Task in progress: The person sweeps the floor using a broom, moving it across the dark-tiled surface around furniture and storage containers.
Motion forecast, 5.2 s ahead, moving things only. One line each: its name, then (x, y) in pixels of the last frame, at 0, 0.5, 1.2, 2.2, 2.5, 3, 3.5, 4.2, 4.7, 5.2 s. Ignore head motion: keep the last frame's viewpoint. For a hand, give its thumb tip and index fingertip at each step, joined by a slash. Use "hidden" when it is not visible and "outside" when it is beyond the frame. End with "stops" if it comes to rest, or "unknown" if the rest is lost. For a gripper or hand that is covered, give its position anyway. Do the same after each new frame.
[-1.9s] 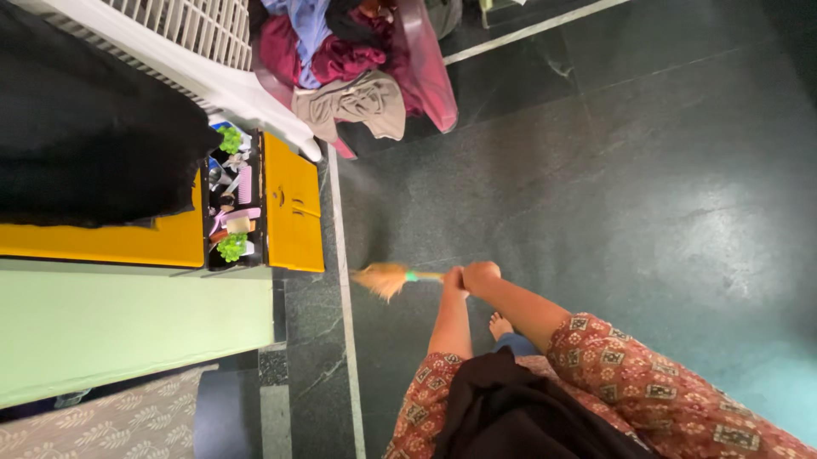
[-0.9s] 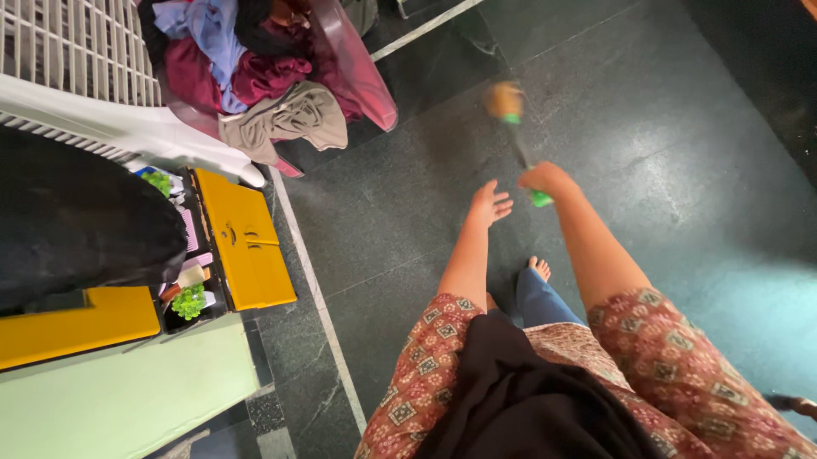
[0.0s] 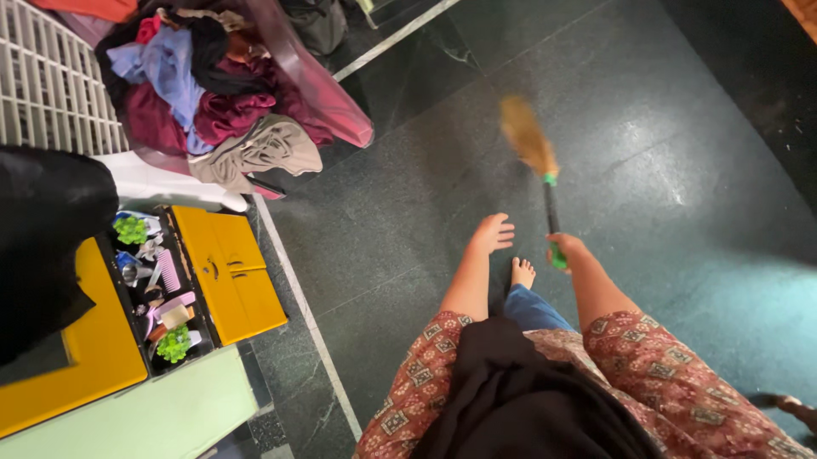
grass broom with green handle: (549, 182) (595, 146) (428, 223) (493, 150) (425, 244) (489, 206) (624, 135) (430, 112) (576, 90) (457, 64)
left hand: (509, 210)/(510, 213) (491, 210)/(492, 210) (472, 230)/(483, 238) (526, 222)/(530, 217) (481, 249)/(497, 253) (518, 236)/(520, 251) (505, 181)/(505, 184) (456, 134)/(467, 128) (529, 146)/(540, 160) (473, 117)/(491, 121)
right hand: (544, 231)/(550, 244) (550, 215)/(551, 217) (464, 255)/(473, 266) (515, 236)/(528, 231) (475, 275)/(486, 270) (518, 263)/(521, 266) (564, 170)/(566, 170) (449, 150)/(456, 154) (528, 148)/(529, 154) (466, 135)/(471, 141)

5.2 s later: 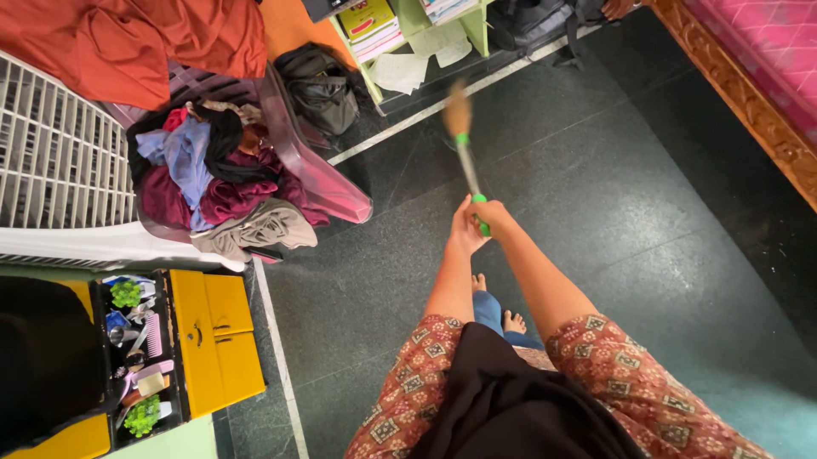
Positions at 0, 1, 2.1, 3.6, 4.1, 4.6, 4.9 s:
grass broom with green handle: (463, 147) (602, 205) (483, 131) (460, 123) (476, 185) (619, 216) (576, 164)
left hand: (475, 195)/(492, 200) (491, 199)/(491, 202) (521, 151)/(532, 162) (478, 180)/(483, 187) (508, 213)/(512, 225) (583, 233)/(584, 254) (543, 228)/(555, 246)
right hand: (468, 211)/(472, 216) (573, 225)/(578, 231) (507, 162)/(512, 174) (463, 191)/(466, 201) (500, 227)/(494, 232) (577, 241)/(566, 252) (536, 241)/(534, 256)

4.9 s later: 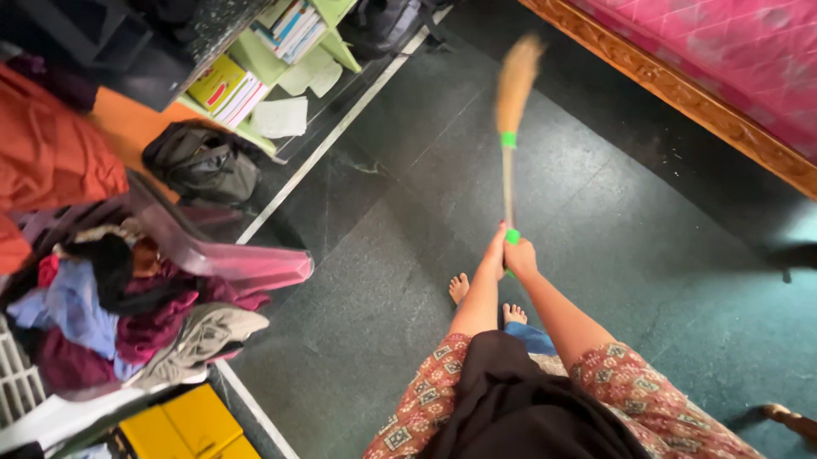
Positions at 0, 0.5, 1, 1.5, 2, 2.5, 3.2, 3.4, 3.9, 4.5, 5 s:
grass broom with green handle: (508, 147) (392, 241) (495, 205) (403, 225) (431, 321) (505, 237) (459, 288) (537, 251) (500, 214) (459, 388) (461, 286)
left hand: (504, 216)/(521, 228) (446, 237)/(431, 244) (517, 249)/(504, 242) (451, 230)/(439, 229) (488, 292)/(489, 290) (530, 294)/(514, 282) (517, 291)/(493, 298) (561, 285)/(563, 291) (560, 265)/(531, 255) (496, 341)/(507, 337) (511, 302)/(512, 312)
right hand: (502, 230)/(507, 243) (448, 251)/(463, 258) (502, 258)/(511, 269) (446, 236)/(461, 243) (464, 324)/(479, 335) (514, 299)/(524, 309) (516, 306)/(525, 318) (544, 295)/(545, 302) (548, 276)/(547, 273) (508, 376)/(516, 383) (488, 319)/(493, 327)

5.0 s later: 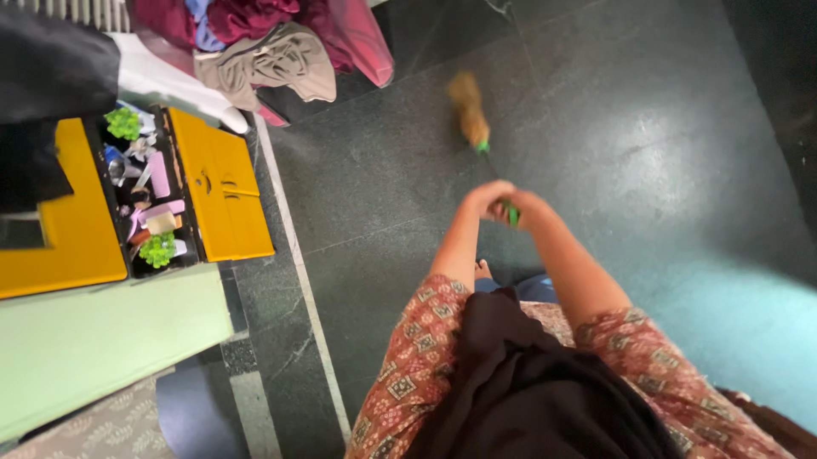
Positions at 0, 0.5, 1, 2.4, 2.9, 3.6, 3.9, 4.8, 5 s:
grass broom with green handle: (484, 149) (477, 80) (448, 189) (382, 209) (460, 214) (392, 156) (375, 212) (496, 155) (424, 176)
left hand: (523, 188)/(518, 198) (483, 112)/(492, 98) (489, 191)/(487, 190) (405, 200)/(416, 204) (482, 229)/(484, 234) (440, 185)/(427, 180) (418, 205)/(409, 207) (516, 196)/(511, 195) (469, 198)/(456, 194)
right hand: (490, 195)/(492, 203) (474, 122)/(480, 128) (472, 204)/(477, 209) (435, 237)/(440, 238) (463, 255)/(466, 259) (455, 233)/(460, 233) (426, 230)/(432, 236) (491, 242)/(493, 241) (478, 243)/(481, 246)

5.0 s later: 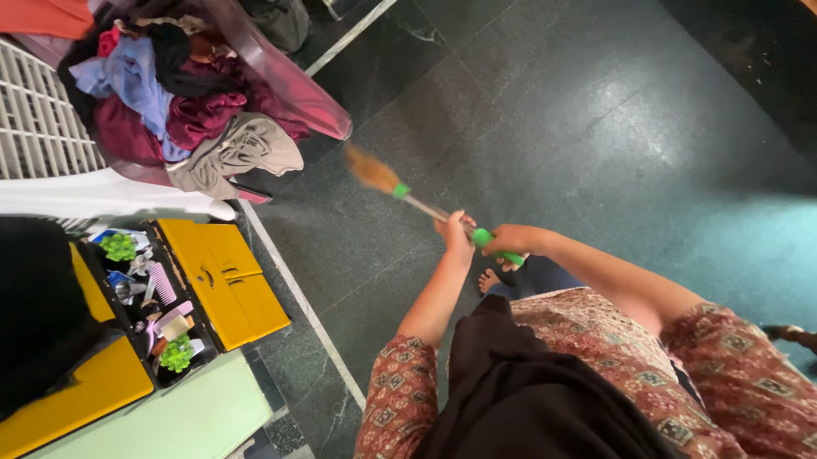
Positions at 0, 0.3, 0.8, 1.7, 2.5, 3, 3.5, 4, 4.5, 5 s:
grass broom with green handle: (412, 200) (406, 244) (530, 129) (555, 75) (466, 244) (512, 142) (409, 197) (433, 232) (445, 112) (397, 159)
left hand: (463, 208)/(449, 208) (457, 228)/(453, 230) (584, 184)/(576, 180) (529, 154)/(542, 159) (502, 240)/(500, 244) (537, 130)/(530, 137) (432, 175)/(434, 179) (448, 238)/(455, 238) (453, 156)/(457, 151) (425, 154)/(436, 163)
right hand: (483, 249)/(487, 250) (474, 259)/(474, 252) (570, 221)/(573, 212) (569, 182)/(571, 184) (514, 276)/(524, 277) (544, 178)/(546, 148) (483, 218)/(466, 202) (460, 278)/(440, 266) (450, 208)/(444, 195) (438, 196)/(421, 196)

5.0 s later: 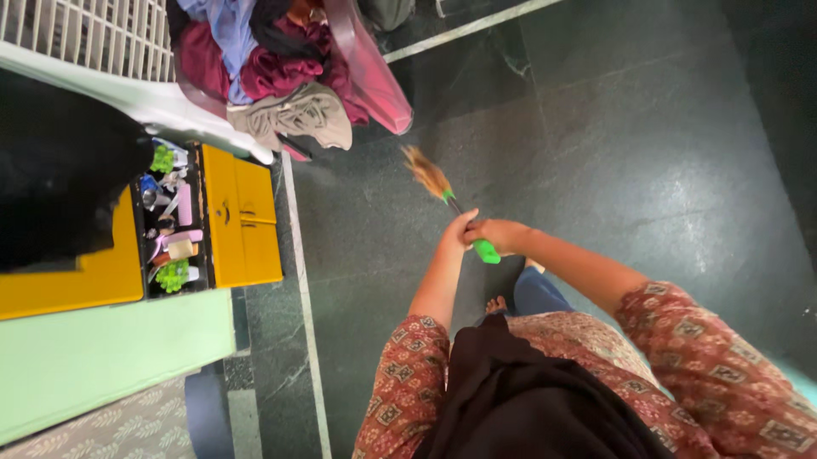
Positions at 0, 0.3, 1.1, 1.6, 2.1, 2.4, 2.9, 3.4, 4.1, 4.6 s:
grass broom with green handle: (451, 199) (509, 173) (444, 150) (426, 220) (569, 130) (492, 76) (485, 153) (535, 40) (484, 91) (544, 62)
left hand: (480, 202)/(486, 213) (499, 194)/(501, 202) (486, 163)/(481, 164) (465, 213)/(465, 213) (492, 154)/(493, 153) (487, 123)/(503, 130) (493, 146)/(513, 157) unknown
right hand: (481, 252)/(464, 247) (474, 238)/(468, 226) (490, 205)/(498, 209) (471, 252)/(475, 251) (535, 162)/(540, 164) (486, 127)/(489, 135) (475, 173)/(475, 181) (496, 96)/(496, 107) (477, 127)/(472, 134) (490, 132)/(493, 144)

